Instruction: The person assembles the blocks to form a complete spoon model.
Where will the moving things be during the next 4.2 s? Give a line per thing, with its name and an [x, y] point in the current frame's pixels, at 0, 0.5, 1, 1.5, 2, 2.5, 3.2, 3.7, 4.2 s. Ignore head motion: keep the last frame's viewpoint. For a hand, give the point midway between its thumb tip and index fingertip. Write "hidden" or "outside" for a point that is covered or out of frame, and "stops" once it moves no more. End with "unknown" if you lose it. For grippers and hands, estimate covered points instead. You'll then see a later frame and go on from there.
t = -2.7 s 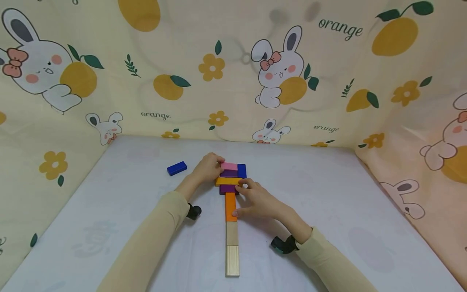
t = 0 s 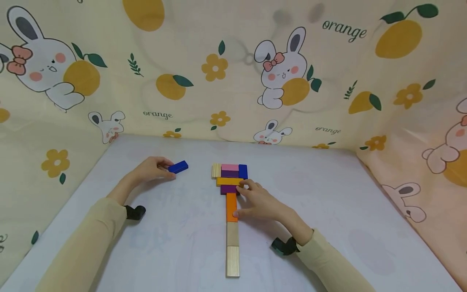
blue wooden block: [178, 167] [178, 168] [178, 167] [195, 153] [221, 156] [227, 159] [228, 160] stops
left hand: [179, 170] [178, 170] [180, 169] [197, 157] [222, 156] [228, 158] stops

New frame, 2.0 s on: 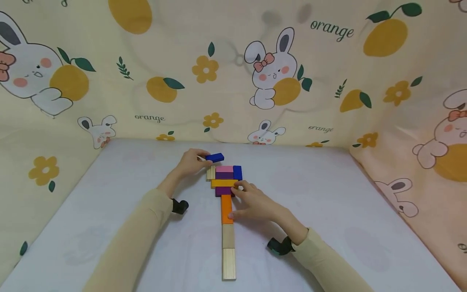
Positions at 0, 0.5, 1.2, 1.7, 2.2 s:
blue wooden block: [215, 157] [221, 160] [222, 162] stops

